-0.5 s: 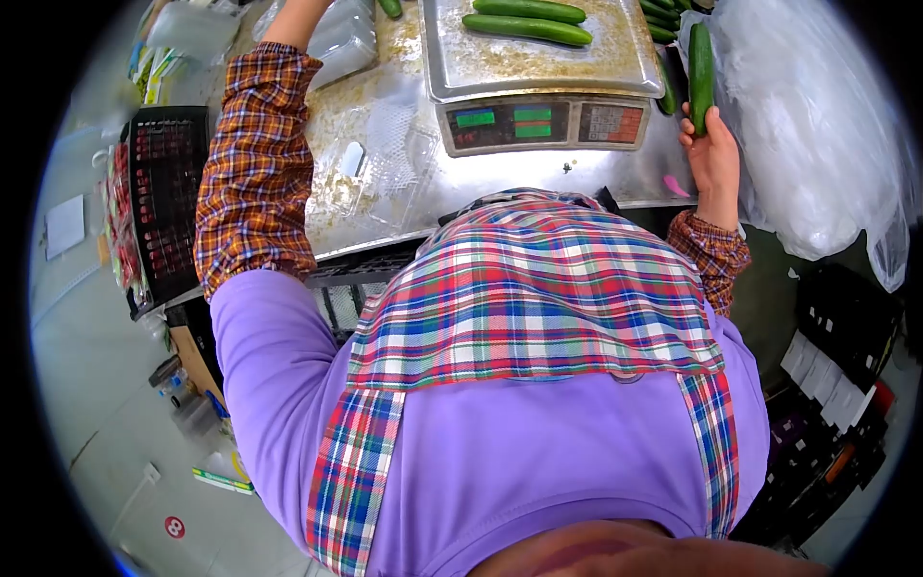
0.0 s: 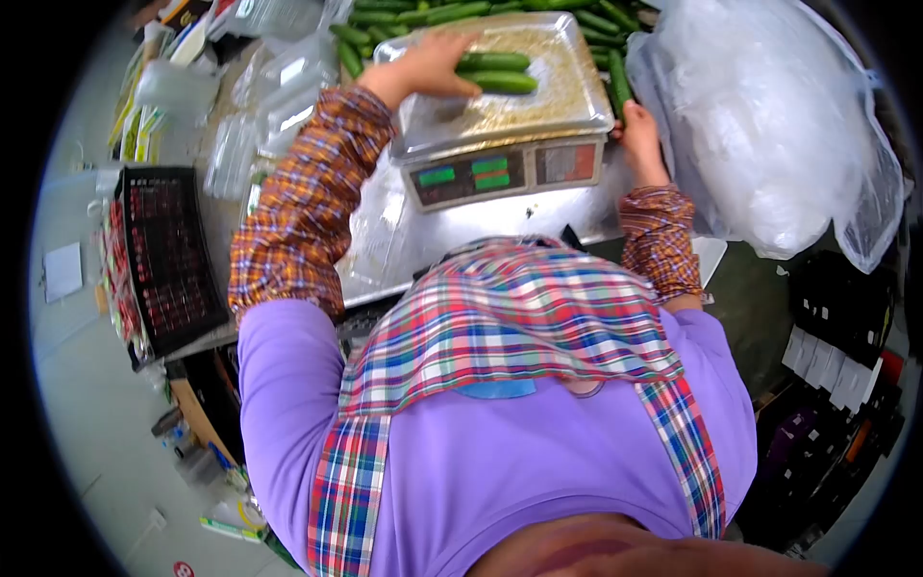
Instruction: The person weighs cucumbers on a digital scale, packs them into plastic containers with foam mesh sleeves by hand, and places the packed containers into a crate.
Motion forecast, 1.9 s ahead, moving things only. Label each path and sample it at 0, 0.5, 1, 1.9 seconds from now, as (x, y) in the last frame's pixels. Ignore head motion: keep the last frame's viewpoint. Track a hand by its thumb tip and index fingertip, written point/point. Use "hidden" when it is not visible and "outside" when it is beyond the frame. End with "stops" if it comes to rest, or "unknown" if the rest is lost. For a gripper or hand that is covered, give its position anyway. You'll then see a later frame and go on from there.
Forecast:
pair of green cucumbers: (483, 72) (476, 67) (270, 203) (282, 297)
left hand: (474, 86)/(483, 33) (478, 92)/(492, 42) (283, 196)/(264, 180) (290, 287)/(274, 280)
right hand: (627, 100)/(617, 106) (626, 109)/(639, 100) (424, 210)/(411, 213) (376, 243)/(372, 240)

